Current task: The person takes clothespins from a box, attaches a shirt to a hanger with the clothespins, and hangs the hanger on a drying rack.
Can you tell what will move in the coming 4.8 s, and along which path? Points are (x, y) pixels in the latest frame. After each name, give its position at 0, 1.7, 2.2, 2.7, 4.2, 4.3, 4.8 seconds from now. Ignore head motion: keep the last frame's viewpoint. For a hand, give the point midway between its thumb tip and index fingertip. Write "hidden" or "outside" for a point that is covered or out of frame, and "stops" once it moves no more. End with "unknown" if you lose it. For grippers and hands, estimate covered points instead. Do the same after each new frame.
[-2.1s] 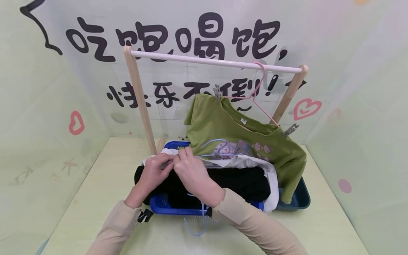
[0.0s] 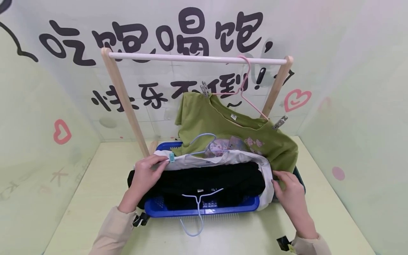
red clothespin: hidden hidden hidden hidden (271, 165) (268, 163) (252, 150)

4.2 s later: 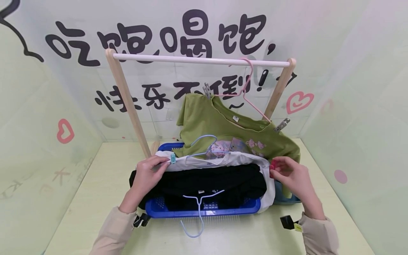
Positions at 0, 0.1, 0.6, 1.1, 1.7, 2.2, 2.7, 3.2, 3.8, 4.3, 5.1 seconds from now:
white T-shirt: hidden (218, 162) (217, 162) (217, 162) (217, 162) (217, 163) (217, 163) (217, 163) (217, 164) (215, 163) (212, 155)
light blue hanger: hidden (208, 152) (208, 153) (209, 153) (209, 153) (209, 153) (209, 153) (209, 154) (210, 154) (208, 152) (210, 126)
teal clothespin: hidden (173, 158) (173, 159) (173, 159) (173, 159) (173, 159) (173, 159) (173, 159) (173, 160) (171, 157) (171, 132)
red clothespin: (273, 167) (270, 165) (254, 151) (250, 151) (247, 152) (246, 152) (245, 152) (245, 153) (246, 155) (246, 153) (254, 138)
right hand: (266, 167) (263, 163) (251, 151) (248, 149) (246, 151) (243, 152) (242, 153) (241, 155) (242, 157) (243, 156) (253, 145)

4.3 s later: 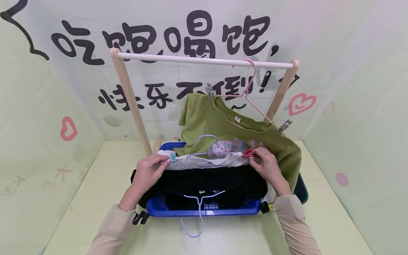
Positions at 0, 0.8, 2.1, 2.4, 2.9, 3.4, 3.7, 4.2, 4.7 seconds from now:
white T-shirt: (217, 163) (214, 155) (218, 140) (217, 139) (214, 143) stops
light blue hanger: (210, 152) (213, 126) (227, 81) (226, 81) (220, 89) (218, 93) stops
teal clothespin: (173, 157) (173, 132) (185, 83) (185, 81) (183, 89) (182, 95) stops
red clothespin: (248, 154) (256, 139) (273, 106) (271, 104) (265, 111) (260, 116) stops
left hand: (164, 161) (164, 136) (176, 87) (176, 86) (174, 94) (173, 100) (174, 101) (176, 100) (172, 99)
right hand: (245, 157) (255, 146) (270, 117) (268, 116) (263, 122) (260, 128) (258, 128) (258, 128) (264, 130)

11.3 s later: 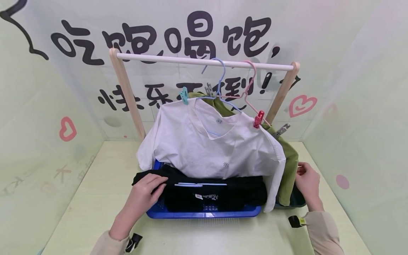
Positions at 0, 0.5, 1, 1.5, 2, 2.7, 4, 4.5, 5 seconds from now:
red clothespin: (299, 169) (305, 165) (305, 166) (274, 167) (243, 166) (199, 168) (168, 176) stops
black T-shirt: (204, 191) (203, 190) (203, 190) (202, 190) (201, 191) (196, 192) (199, 195) stops
light blue hanger: (198, 185) (198, 170) (199, 167) stops
right hand: (290, 168) (298, 164) (298, 166) (266, 167) (235, 166) (192, 170) (161, 175) (161, 175) (164, 172)

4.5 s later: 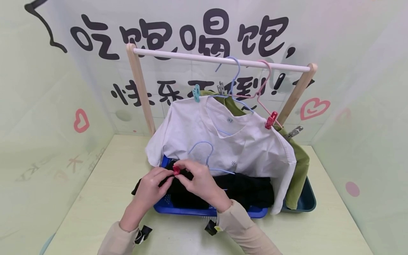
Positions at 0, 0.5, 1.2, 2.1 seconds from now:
right hand: (170, 171) (174, 168) (201, 170) (252, 185)

